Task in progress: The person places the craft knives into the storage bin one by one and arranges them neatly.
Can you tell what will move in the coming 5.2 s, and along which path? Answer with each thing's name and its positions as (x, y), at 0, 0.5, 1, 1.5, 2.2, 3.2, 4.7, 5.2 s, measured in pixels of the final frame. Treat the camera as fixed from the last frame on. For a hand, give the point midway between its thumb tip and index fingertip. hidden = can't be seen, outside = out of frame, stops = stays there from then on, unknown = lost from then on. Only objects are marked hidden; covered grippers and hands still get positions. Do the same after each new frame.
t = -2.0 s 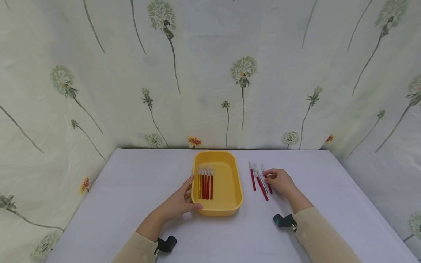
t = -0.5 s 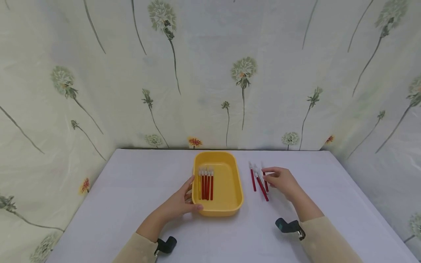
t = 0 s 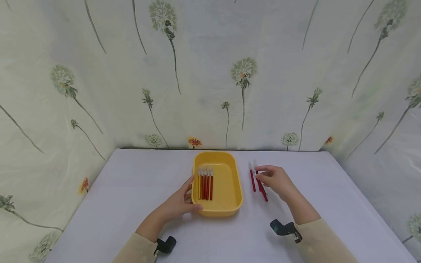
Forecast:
red craft knife: (258, 177) (248, 176) (235, 176) (225, 175) (215, 180) (216, 183) (228, 186) (228, 186)
right hand: (261, 171) (252, 169) (241, 171) (231, 171) (222, 176) (221, 177) (233, 168) (247, 166)

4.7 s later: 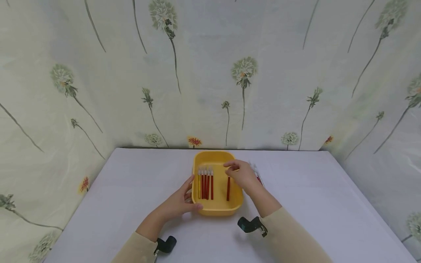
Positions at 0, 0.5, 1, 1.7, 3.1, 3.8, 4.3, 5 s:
silver craft knife: (259, 177) hidden hidden (261, 181) (265, 180) (265, 179) (259, 177) (245, 175)
right hand: (233, 168) (247, 166) (259, 167) (264, 173) (269, 175) (268, 173) (264, 170) (249, 169)

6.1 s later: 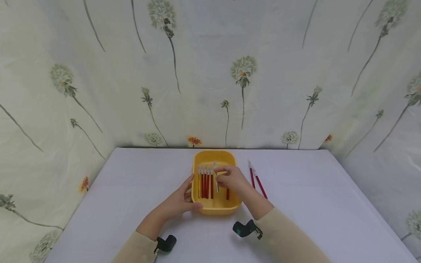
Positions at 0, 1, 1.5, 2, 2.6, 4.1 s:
right hand: (223, 173) (221, 176) (221, 176) (222, 176) (222, 171) (262, 175)

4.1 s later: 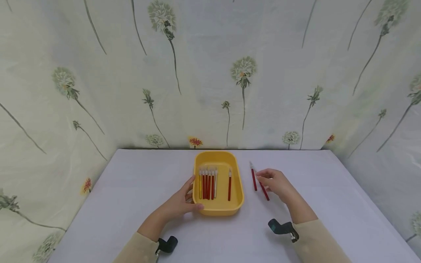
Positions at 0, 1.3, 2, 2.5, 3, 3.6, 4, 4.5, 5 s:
red craft knife: (262, 186) (262, 185) (264, 184) (261, 181) (248, 176) (234, 174) (226, 174) (219, 178) (219, 181)
right hand: (263, 175) (265, 181) (268, 180) (265, 175) (252, 169) (239, 169) (232, 170) (225, 174) (225, 175)

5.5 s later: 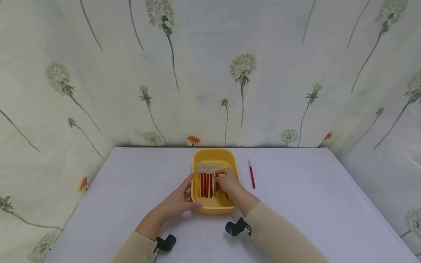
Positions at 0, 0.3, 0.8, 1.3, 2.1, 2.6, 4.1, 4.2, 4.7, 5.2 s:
red craft knife: (217, 180) (217, 180) (217, 181) (223, 190) (227, 183) stops
right hand: (223, 173) (223, 173) (224, 173) (223, 172) (229, 166) (239, 163) (254, 169) stops

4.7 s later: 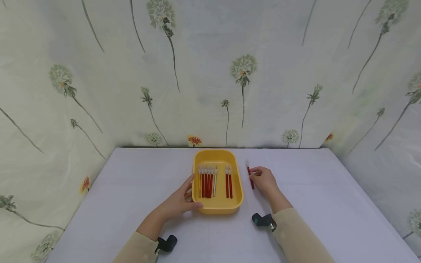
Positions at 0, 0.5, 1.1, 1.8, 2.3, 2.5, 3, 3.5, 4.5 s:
red craft knife: (250, 175) (250, 175) (251, 176) (253, 175) (255, 177) (255, 175) (254, 173) (248, 171) (229, 172)
right hand: (257, 172) (257, 172) (256, 173) (257, 173) (259, 173) (260, 172) (258, 168) (253, 166) (235, 167)

